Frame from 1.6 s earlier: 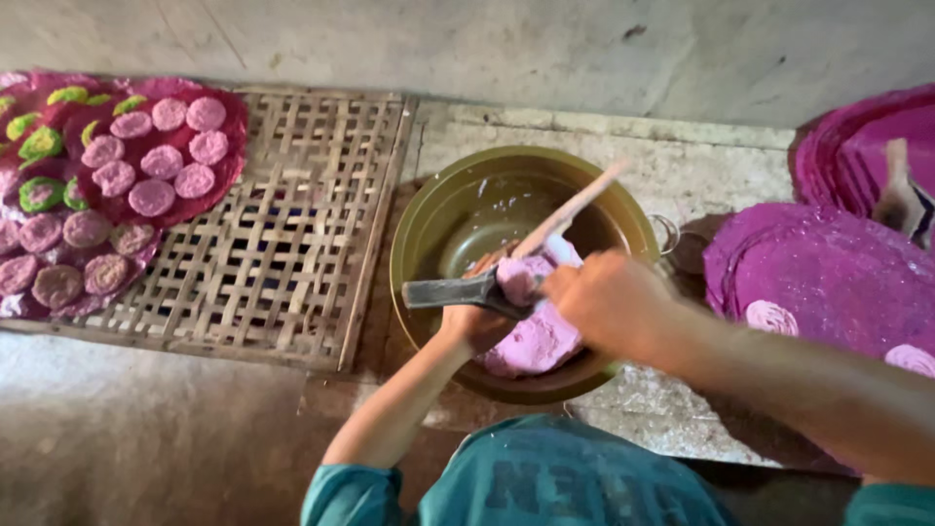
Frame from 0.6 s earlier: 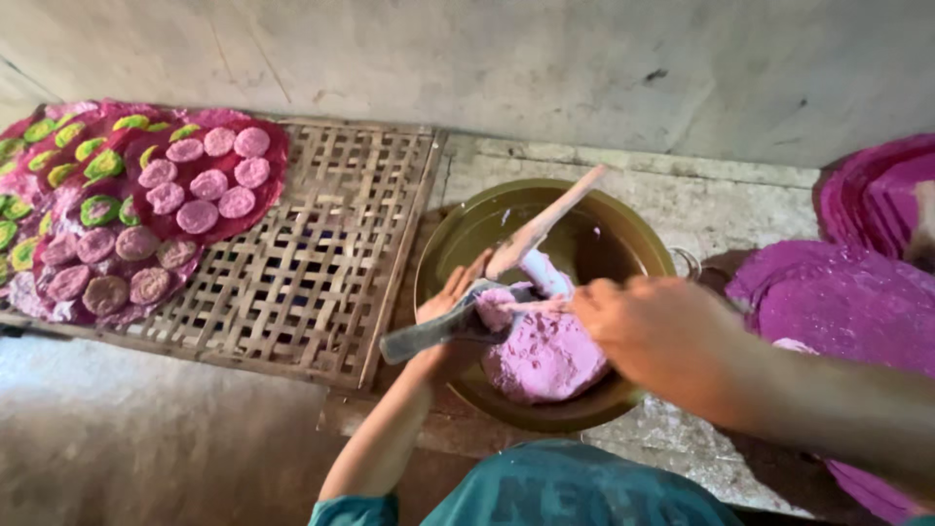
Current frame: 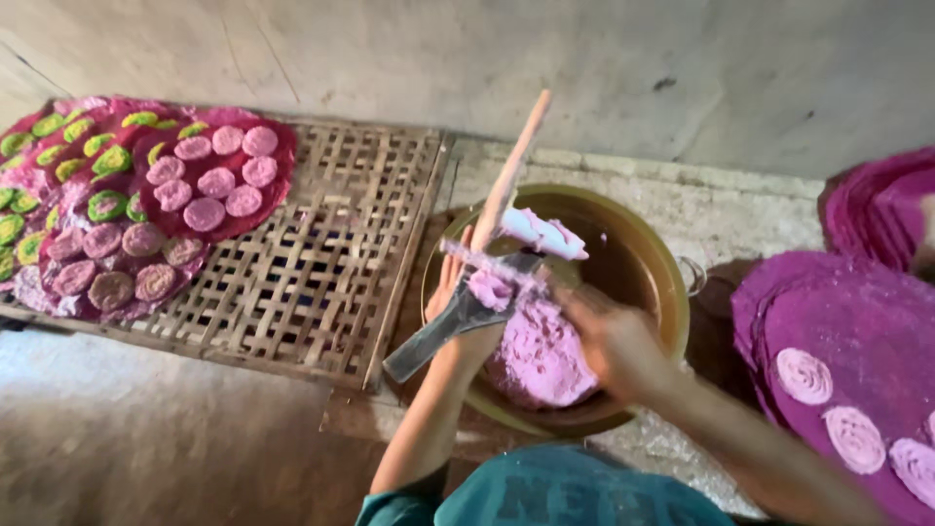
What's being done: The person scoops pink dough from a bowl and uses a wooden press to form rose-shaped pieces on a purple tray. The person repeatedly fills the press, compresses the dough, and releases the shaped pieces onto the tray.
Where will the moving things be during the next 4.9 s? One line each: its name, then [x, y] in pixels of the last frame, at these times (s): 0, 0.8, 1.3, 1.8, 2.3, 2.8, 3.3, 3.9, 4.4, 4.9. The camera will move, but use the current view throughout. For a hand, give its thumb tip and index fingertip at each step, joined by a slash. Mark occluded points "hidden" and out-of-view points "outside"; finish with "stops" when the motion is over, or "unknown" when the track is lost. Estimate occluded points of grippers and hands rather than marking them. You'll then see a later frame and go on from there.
wooden dough press with copper nozzle: [482, 292] [439, 243] [688, 410] [819, 506] outside outside [926, 425] [863, 384] [898, 385] [899, 389]
narrow dough spatula: [500, 270] [533, 317] [516, 334] stops
round purple tray: [855, 365] [855, 365] [855, 365] [855, 365] [813, 403] [819, 390] [863, 385] stops
left hand: [496, 286]/[475, 244] [469, 267]/[465, 243] [640, 435]/[654, 397] outside/[808, 466] [735, 333]/[676, 276] [736, 398]/[692, 364] [828, 309]/[886, 289] [739, 296]/[760, 298] [768, 288]/[788, 296] [753, 286]/[787, 294]
right hand: [585, 336]/[551, 276] [577, 357]/[562, 329] [852, 422]/[803, 329] outside/[911, 461] outside outside outside/[908, 503] [914, 414]/[915, 475] outside outside/[934, 475]

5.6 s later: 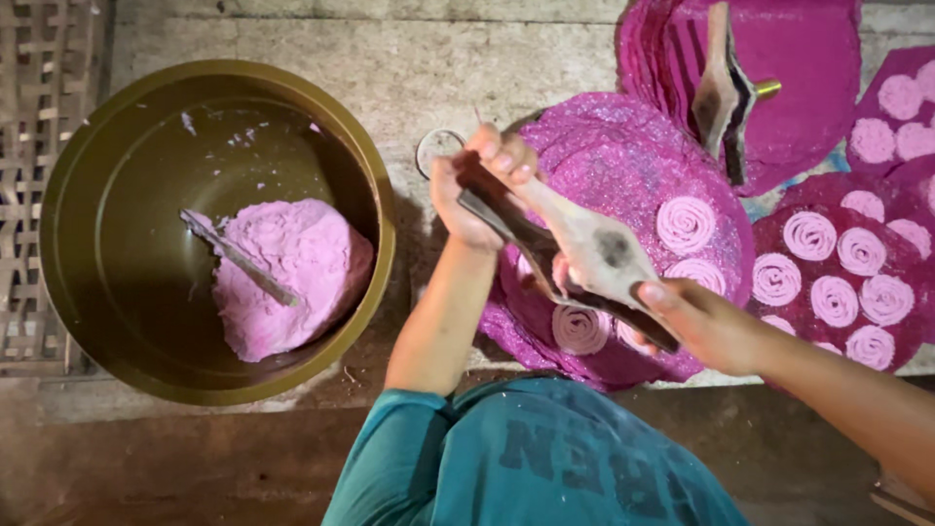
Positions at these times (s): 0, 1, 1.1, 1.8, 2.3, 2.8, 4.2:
wooden dough press with copper nozzle: [593, 257] [598, 267] [623, 271] [708, 274] [687, 224] [688, 199] [793, 277]
left hand: [445, 159]/[483, 160] [463, 161]/[500, 166] [499, 167]/[528, 170] [583, 145]/[618, 153] [585, 127]/[619, 131] [567, 228]/[576, 215] [318, 193]/[311, 156]
right hand: [646, 286]/[644, 342] [656, 288]/[651, 349] [682, 293]/[676, 355] [768, 313]/[734, 345] [743, 265]/[718, 309] [723, 248]/[679, 278] [821, 353]/[743, 296]

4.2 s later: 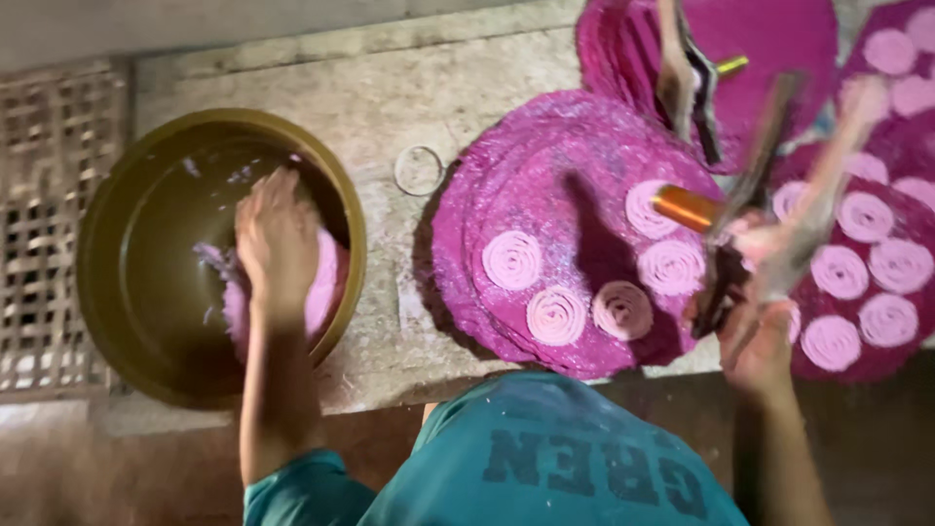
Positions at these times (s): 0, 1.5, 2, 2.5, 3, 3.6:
wooden dough press with copper nozzle: [760, 241] [633, 195] [660, 233] [686, 191] [711, 203] [605, 219]
left hand: [302, 215]/[293, 183] [502, 99]/[534, 127] [546, 173]/[569, 175] [571, 262]/[576, 247] [353, 202]/[346, 170] [487, 135]/[514, 156]
right hand: [794, 313]/[718, 268] [683, 219]/[699, 262] [714, 259]/[717, 302] [726, 239]/[710, 275] [760, 256]/[707, 271] [648, 239]/[657, 265]

